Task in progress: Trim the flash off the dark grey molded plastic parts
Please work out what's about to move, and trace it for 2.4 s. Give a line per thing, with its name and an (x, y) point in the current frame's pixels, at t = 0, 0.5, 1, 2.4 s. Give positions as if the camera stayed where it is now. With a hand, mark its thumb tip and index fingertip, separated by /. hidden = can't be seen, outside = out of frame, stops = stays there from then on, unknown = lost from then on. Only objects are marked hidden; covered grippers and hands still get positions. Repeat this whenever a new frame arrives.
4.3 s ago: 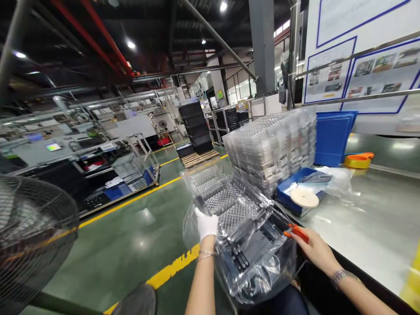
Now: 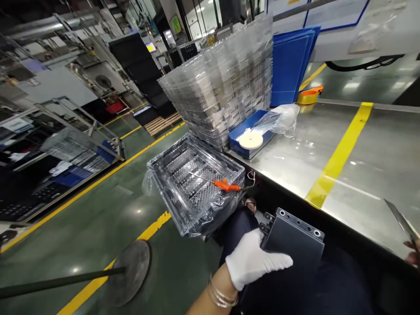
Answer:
dark grey molded plastic housing: (292, 258) (276, 248) (265, 241) (244, 234)

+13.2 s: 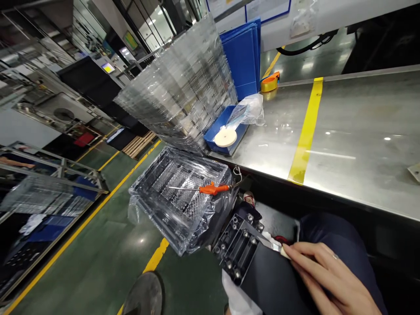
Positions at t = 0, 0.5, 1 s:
metal utility knife: (278, 248) (279, 242) (292, 244)
right hand: (302, 272)/(285, 253) (301, 258)/(286, 241) (315, 257)/(297, 239)

